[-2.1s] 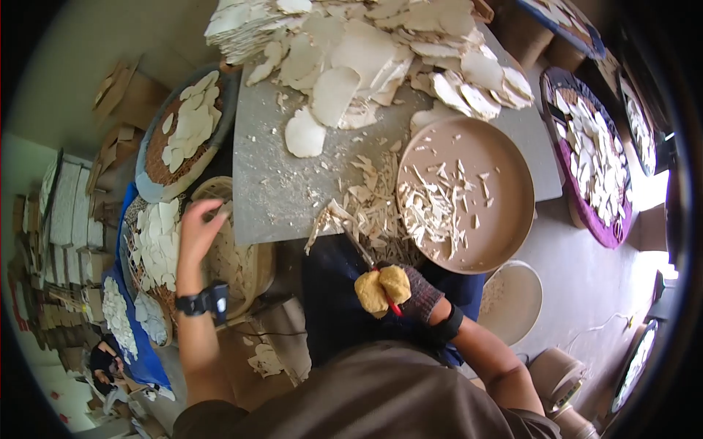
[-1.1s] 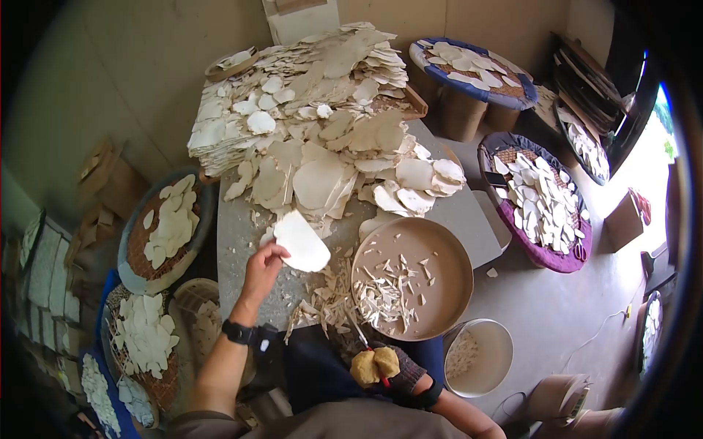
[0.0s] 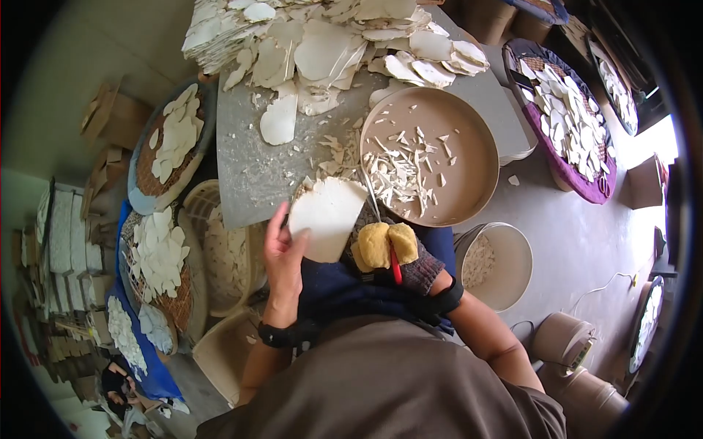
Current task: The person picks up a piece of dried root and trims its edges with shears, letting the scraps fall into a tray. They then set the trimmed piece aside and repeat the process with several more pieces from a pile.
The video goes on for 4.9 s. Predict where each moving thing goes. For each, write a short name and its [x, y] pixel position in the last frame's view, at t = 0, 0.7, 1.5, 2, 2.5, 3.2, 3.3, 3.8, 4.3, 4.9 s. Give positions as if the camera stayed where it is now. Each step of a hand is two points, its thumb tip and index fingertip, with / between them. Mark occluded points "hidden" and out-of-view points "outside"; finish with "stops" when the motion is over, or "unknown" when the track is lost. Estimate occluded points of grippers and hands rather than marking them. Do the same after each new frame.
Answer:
shears with yellow padded red handles: [382, 232] [371, 242] [369, 234] [365, 233] [363, 245] [358, 241] [352, 240] [356, 247] [354, 228] [356, 230]
broad white dried root slice: [326, 218] [312, 201] [316, 196] [308, 188] [302, 191] [288, 194] [288, 197] [287, 199] [306, 200] [308, 200]
left hand: [306, 232]/[290, 207] [303, 213]/[285, 184] [302, 208]/[290, 180] [294, 193]/[273, 174] [297, 194]/[278, 169] [291, 208]/[290, 207] [291, 211]/[292, 209] [289, 210]/[290, 208] [301, 208]/[294, 197] [304, 208]/[284, 190]
right hand: [375, 252]/[365, 238] [362, 263]/[354, 253] [363, 250]/[354, 244] [364, 238]/[353, 244] [361, 275]/[359, 257] [365, 248]/[350, 245] [361, 244]/[341, 244] [356, 255]/[345, 250] [345, 242]/[338, 231] [347, 245]/[342, 236]

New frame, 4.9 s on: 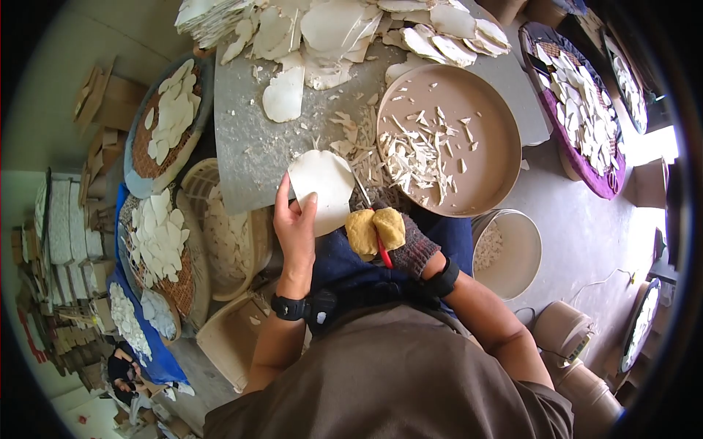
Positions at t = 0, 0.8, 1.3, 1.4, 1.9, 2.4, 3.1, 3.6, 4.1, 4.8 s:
shears with yellow padded red handles: [372, 219] [370, 223] [370, 228] [370, 227] [376, 217] [366, 221] [369, 215] [367, 231] [392, 237] [379, 240]
broad white dried root slice: [322, 190] [317, 197] [315, 198] [316, 198] [315, 186] [303, 186] [311, 192] [298, 188] [269, 210] [280, 202]
left hand: [316, 197]/[292, 175] [314, 204]/[296, 167] [310, 205]/[300, 168] [311, 204]/[300, 167] [299, 208]/[279, 173] [297, 198]/[265, 175] [301, 200]/[271, 173] [292, 195]/[274, 171] [283, 203]/[288, 196] [274, 209]/[261, 182]
right hand: [363, 236]/[357, 226] [363, 246]/[357, 234] [364, 249]/[353, 237] [364, 250]/[354, 237] [372, 223]/[357, 224] [359, 242]/[348, 234] [363, 233]/[353, 226] [364, 252]/[359, 243] [395, 233]/[388, 243] [375, 262]/[369, 252]

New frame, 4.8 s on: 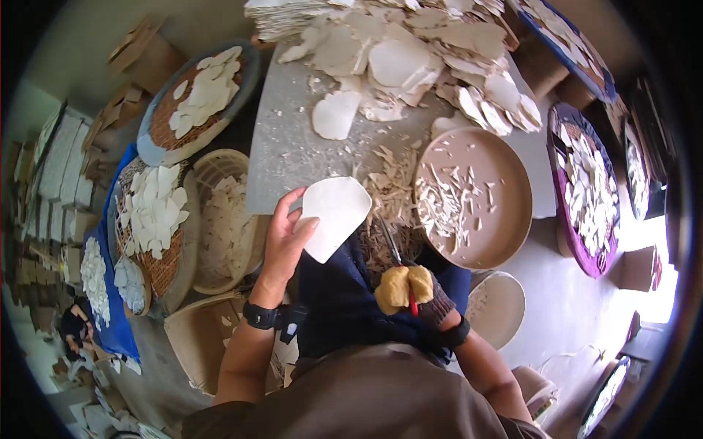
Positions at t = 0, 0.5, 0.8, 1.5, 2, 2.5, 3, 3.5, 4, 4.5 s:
shears with yellow padded red handles: [401, 273] [396, 273] [400, 275] [399, 284] [394, 290] [396, 288] [402, 281] [454, 243] [453, 254] [456, 264]
broad white dried root slice: [334, 216] [336, 234] [198, 80] hidden hidden hidden hidden hidden hidden hidden
half-oval white dried root slice: [335, 114] [335, 114] [335, 114] [340, 127] [333, 210] [320, 226] [331, 233] [390, 244] [400, 262] [402, 274]
left hand: [318, 220]/[309, 190] [321, 229]/[332, 201] [255, 104]/[248, 94] [335, 123]/[329, 119] [322, 228]/[322, 222] [302, 237]/[295, 221] [314, 247]/[307, 229] [347, 278]/[344, 242] outside unknown
right hand: [392, 293]/[388, 283] [394, 284]/[385, 277] [396, 285]/[389, 277] [406, 282]/[390, 290] [395, 280]/[379, 291] [399, 280]/[382, 288] [407, 271]/[388, 280] [435, 259]/[421, 249] [441, 266]/[430, 251] [435, 267]/[425, 250]

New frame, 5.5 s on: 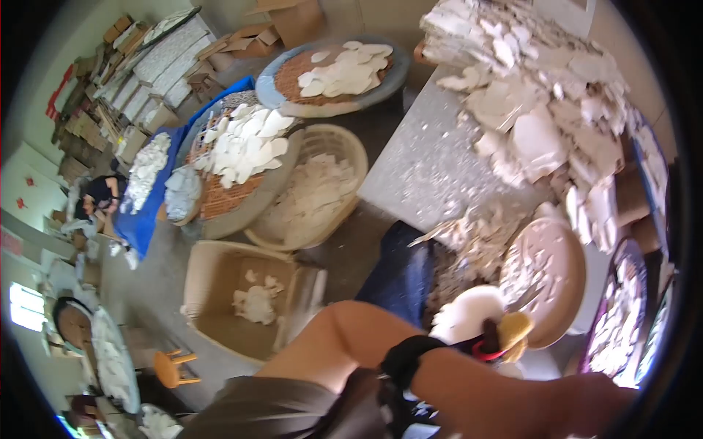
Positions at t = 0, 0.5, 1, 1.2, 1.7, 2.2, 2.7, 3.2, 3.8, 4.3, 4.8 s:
shears with yellow padded red handles: [514, 326] [517, 320] [475, 309] [469, 297] [465, 296] [466, 294] [466, 295] [459, 295] [465, 294] [457, 294] [460, 297]
half-oval white dried root slice: [467, 314] [480, 301] [447, 242] [451, 250] [448, 249] [448, 243] [447, 246] [445, 234] [447, 238] stops
right hand: [494, 327]/[497, 310] [490, 311]/[506, 297] [479, 310]/[475, 299] [472, 301]/[463, 290] [453, 305]/[452, 289] [460, 302]/[453, 288] [456, 304]/[451, 291] [448, 303]/[446, 291] [456, 300]/[447, 291] [447, 303]/[443, 293] [453, 303]/[443, 293]

